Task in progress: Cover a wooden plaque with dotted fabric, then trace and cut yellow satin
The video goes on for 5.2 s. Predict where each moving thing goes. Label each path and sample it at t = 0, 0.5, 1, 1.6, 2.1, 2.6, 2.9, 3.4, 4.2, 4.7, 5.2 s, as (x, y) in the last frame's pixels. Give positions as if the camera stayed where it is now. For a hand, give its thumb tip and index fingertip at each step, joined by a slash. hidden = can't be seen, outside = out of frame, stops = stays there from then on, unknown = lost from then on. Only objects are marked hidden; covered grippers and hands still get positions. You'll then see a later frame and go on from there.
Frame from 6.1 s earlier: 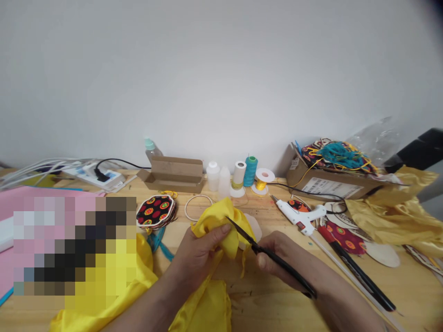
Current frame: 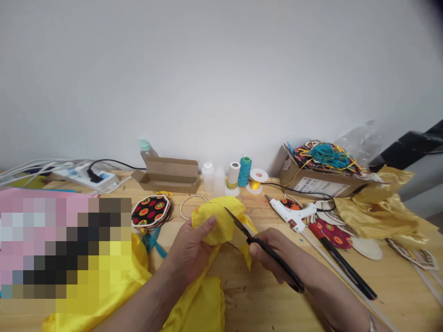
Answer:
bright yellow satin fabric: (221, 221) (222, 225) (222, 224) (222, 224) (219, 214) stops
left hand: (218, 215)/(221, 206) (219, 217)/(220, 208) (221, 216)/(222, 209) (220, 216)/(222, 208) (224, 219)/(227, 214) (225, 220)/(228, 215) (225, 220)/(229, 214) (224, 220)/(228, 214) (223, 218)/(226, 213) (226, 221)/(230, 216) (226, 221)/(230, 216)

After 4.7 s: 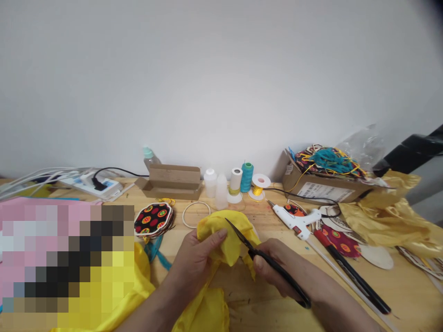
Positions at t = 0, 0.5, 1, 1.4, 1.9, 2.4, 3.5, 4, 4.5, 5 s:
bright yellow satin fabric: (220, 222) (220, 223) (218, 222) (223, 237) (224, 244) stops
right hand: (247, 258)/(268, 271) (250, 260)/(272, 272) (244, 264)/(269, 274) (246, 266)/(272, 274) (248, 261)/(271, 273) (252, 265)/(272, 277) (249, 269)/(273, 277) (248, 269)/(272, 275) (242, 274)/(274, 276) (245, 273)/(273, 273)

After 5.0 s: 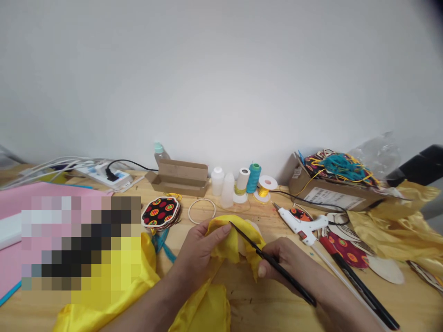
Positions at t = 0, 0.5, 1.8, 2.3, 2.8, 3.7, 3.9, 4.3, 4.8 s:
black scissors: (269, 259) (271, 262) (271, 264) (274, 245) (261, 255) (265, 258) (265, 258) (266, 260) (267, 261)
bright yellow satin fabric: (229, 243) (228, 247) (230, 254) (234, 233) (228, 239) (224, 243) (225, 243) (226, 245) (226, 248)
left hand: (232, 227)/(237, 225) (234, 229)/(240, 226) (235, 238)/(242, 232) (232, 226)/(237, 222) (231, 226)/(234, 220) (231, 224)/(233, 220) (232, 227)/(234, 223) (233, 230)/(235, 225) (234, 233)/(236, 229)
right hand: (249, 272)/(277, 275) (254, 270)/(276, 282) (250, 282)/(280, 280) (253, 252)/(282, 260) (240, 259)/(267, 268) (248, 265)/(270, 276) (253, 265)/(271, 278) (252, 267)/(274, 279) (255, 268)/(277, 280)

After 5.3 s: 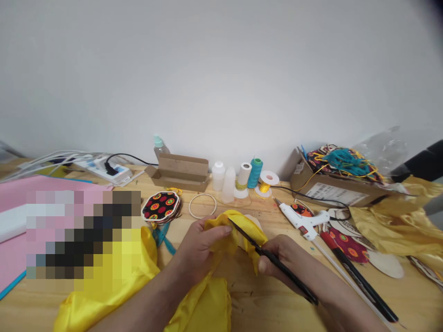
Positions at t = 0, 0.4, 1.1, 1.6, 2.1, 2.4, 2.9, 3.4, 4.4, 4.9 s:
black scissors: (269, 255) (269, 253) (270, 256) (269, 257) (270, 256) (270, 255) (271, 258) (270, 258) (272, 242) (269, 247)
bright yellow satin fabric: (227, 243) (226, 237) (227, 239) (228, 241) (229, 241) (229, 238) (229, 241) (232, 244) (227, 217) (222, 219)
left hand: (234, 228)/(238, 222) (232, 221)/(233, 219) (234, 224)/(235, 223) (236, 227)/(236, 227) (235, 227)/(236, 226) (232, 222)/(234, 222) (235, 227)/(235, 226) (237, 230)/(238, 230) (197, 204)/(222, 206) (208, 203)/(222, 205)
right hand: (252, 264)/(279, 272) (251, 264)/(281, 270) (251, 268)/(275, 274) (248, 268)/(276, 272) (253, 268)/(277, 272) (254, 264)/(279, 268) (251, 271)/(276, 274) (247, 273)/(276, 273) (251, 245)/(279, 256) (250, 256)/(277, 262)

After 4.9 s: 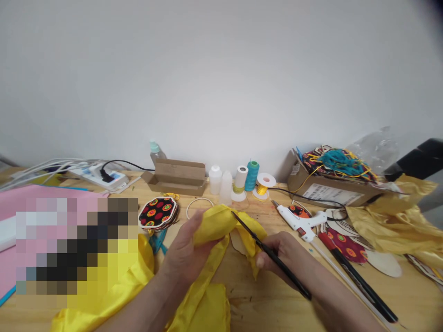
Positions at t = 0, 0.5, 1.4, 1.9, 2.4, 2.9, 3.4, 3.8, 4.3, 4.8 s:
bright yellow satin fabric: (219, 224) (223, 235) (224, 242) (226, 243) (226, 244) stops
left hand: (204, 208)/(219, 210) (226, 219)/(225, 216) (231, 225)/(228, 221) (232, 224)/(231, 222) (232, 225)/(230, 224) (232, 226)/(231, 227) (232, 227)/(231, 229) (232, 227)/(232, 228) (232, 226)/(230, 227) (231, 225)/(230, 223)
right hand: (248, 261)/(276, 266) (247, 266)/(274, 270) (249, 268)/(274, 274) (250, 266)/(274, 273) (250, 268)/(272, 275) (249, 270)/(276, 274) (248, 268)/(276, 273) (248, 267)/(275, 274) (246, 272)/(275, 273) (245, 275)/(274, 275)

